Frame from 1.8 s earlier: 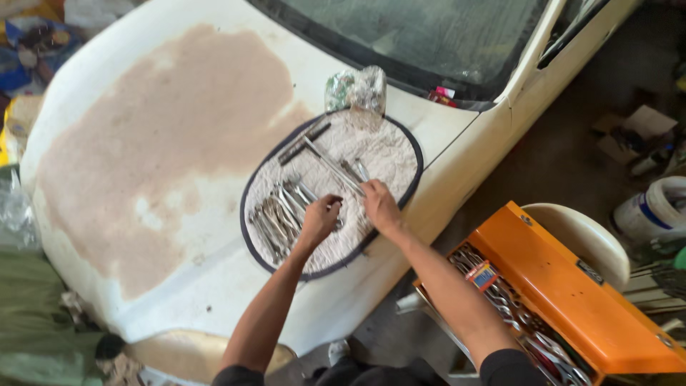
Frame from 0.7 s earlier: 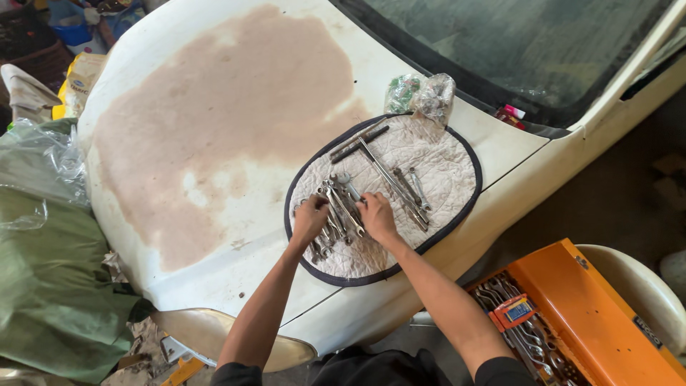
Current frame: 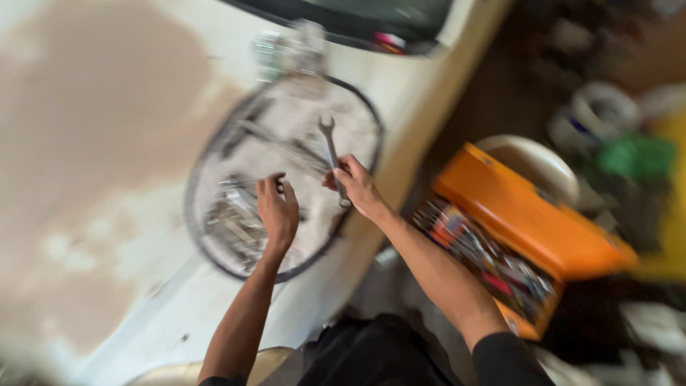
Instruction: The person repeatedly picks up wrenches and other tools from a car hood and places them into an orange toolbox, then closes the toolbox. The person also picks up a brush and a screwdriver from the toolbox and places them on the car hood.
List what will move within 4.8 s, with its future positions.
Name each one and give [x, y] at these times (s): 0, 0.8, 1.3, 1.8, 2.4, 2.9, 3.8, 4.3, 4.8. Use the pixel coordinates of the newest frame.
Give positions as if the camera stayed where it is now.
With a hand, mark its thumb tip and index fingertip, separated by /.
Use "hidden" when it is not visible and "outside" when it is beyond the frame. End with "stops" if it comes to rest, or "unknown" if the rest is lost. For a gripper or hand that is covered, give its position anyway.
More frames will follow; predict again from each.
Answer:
large silver open-end wrench: [333, 159] [476, 233] [463, 229] [471, 214] [453, 207] [487, 202] [539, 252] [481, 231] [440, 219]
wrench set in orange holder: [449, 226] [449, 226] [449, 226] [438, 229] [439, 232] [469, 231] [528, 280] [516, 275] [516, 275]
left hand: [288, 184]/[284, 176] [463, 224]/[466, 227] [447, 219]/[449, 221] [430, 233]/[419, 229] [434, 242]/[424, 237] [463, 241]/[452, 234] [534, 291]/[526, 283] [474, 241]/[476, 243] [431, 234]/[428, 223]
right hand: [337, 170]/[334, 165] [487, 244]/[486, 235] [473, 238]/[471, 228] [480, 225]/[480, 220] [463, 216]/[461, 212] [494, 214]/[495, 210] [547, 266]/[547, 261] [504, 243]/[501, 237] [458, 221]/[454, 220]

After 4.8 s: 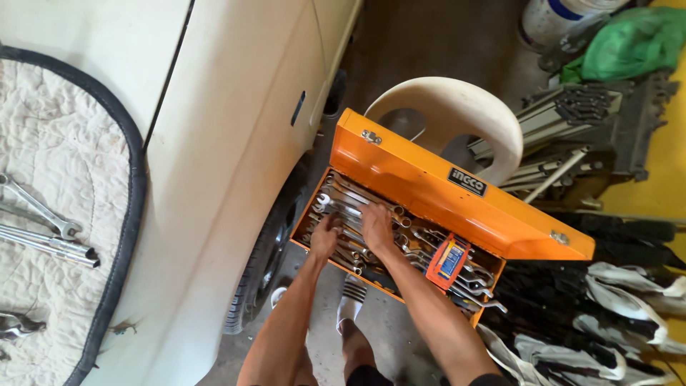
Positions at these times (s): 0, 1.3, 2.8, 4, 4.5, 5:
small silver combination wrench: [39, 206] [39, 206] [57, 225] [362, 259] [353, 247] [347, 254]
left hand: [338, 228]/[336, 210] [71, 296]/[77, 273] outside/[14, 252] [345, 249]/[339, 237] [334, 243]/[333, 233] [326, 248]/[327, 243]
right hand: [363, 213]/[359, 211] [117, 292]/[104, 281] [54, 264]/[58, 250] [385, 284]/[383, 273] [372, 259]/[370, 252] [367, 261]/[362, 251]

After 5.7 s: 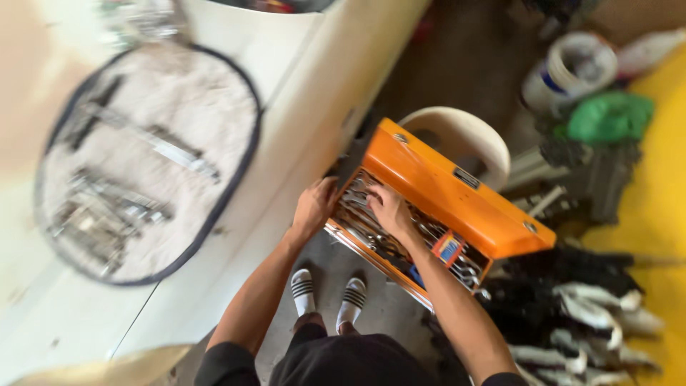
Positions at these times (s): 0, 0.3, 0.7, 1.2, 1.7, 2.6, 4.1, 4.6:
small dark wrench: [175, 143] [175, 143] [175, 143] [175, 143] [198, 140] [253, 183] [365, 236] [365, 238]
left hand: [336, 191]/[336, 181] [261, 188]/[261, 181] [162, 231]/[165, 223] [123, 230]/[130, 221] [119, 224]/[129, 215] [209, 170]/[223, 163] [350, 231]/[350, 220] [351, 236]/[349, 218]
right hand: [371, 199]/[371, 191] [300, 194]/[295, 185] [206, 222]/[201, 210] [213, 168]/[205, 152] [220, 155]/[219, 149] [269, 190]/[270, 188] [377, 240]/[378, 236] [375, 245]/[379, 237]

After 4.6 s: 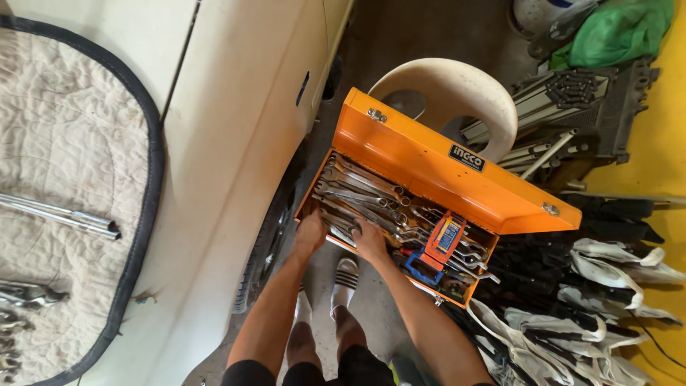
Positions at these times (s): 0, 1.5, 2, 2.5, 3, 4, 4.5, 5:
short silver open-end wrench: hidden hidden hidden hidden outside [289, 202] [371, 226] [354, 225]
left hand: [323, 222]/[317, 201] outside outside outside outside/[6, 289] [276, 239]/[286, 223] [364, 229]/[361, 215] [343, 209]/[344, 214]
right hand: [353, 229]/[356, 219] [68, 304]/[64, 292] [5, 320]/outside outside outside [292, 211]/[284, 202] [382, 235]/[374, 222] [364, 243]/[365, 227]

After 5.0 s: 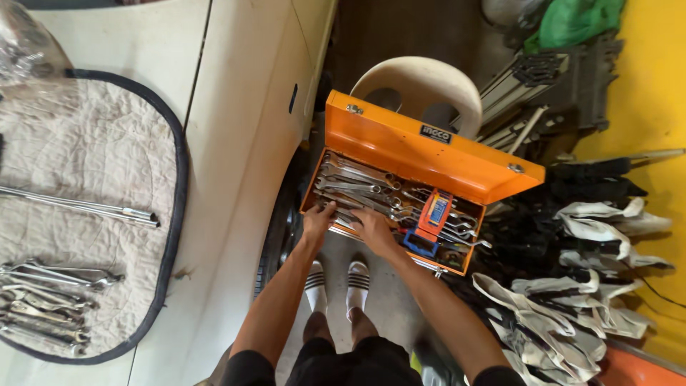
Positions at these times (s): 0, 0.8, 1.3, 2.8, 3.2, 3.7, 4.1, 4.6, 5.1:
slim steel wrench: [70, 268] [70, 268] [70, 268] [76, 266] [96, 231] [159, 219] [220, 212] [347, 208] [364, 215]
left hand: [333, 201]/[335, 206] [327, 210]/[329, 206] [316, 211]/[317, 203] [48, 288]/[54, 273] [68, 272]/[84, 255] [75, 224]/[111, 212] [166, 213]/[185, 203] [300, 197]/[309, 189] [345, 207]/[346, 203]
right hand: [351, 225]/[351, 211] [346, 212]/[344, 205] [349, 216]/[347, 205] [115, 273]/[103, 266] [116, 229]/[117, 231] [198, 233]/[195, 233] [274, 227]/[269, 226] [386, 222]/[378, 216] [389, 231]/[386, 223]

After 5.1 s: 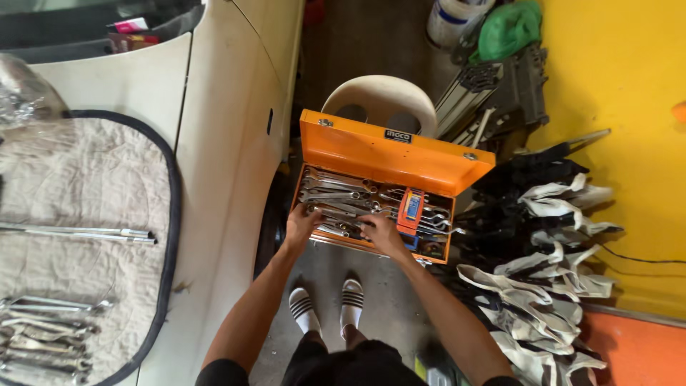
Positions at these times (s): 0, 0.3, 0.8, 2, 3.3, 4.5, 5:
long silver ring wrench: [58, 303] [58, 303] [58, 303] [58, 303] [58, 289] [265, 207] [332, 216]
left hand: [319, 209]/[319, 206] [315, 213]/[318, 208] [309, 225]/[311, 214] [230, 212]/[228, 200] [26, 335]/[35, 319] [218, 210]/[220, 202] [303, 210]/[301, 204]
right hand: [362, 225]/[359, 219] [356, 223]/[352, 219] [348, 219]/[345, 214] [279, 193]/[275, 184] [92, 282]/[99, 280] [317, 216]/[311, 209] [365, 234]/[362, 224]

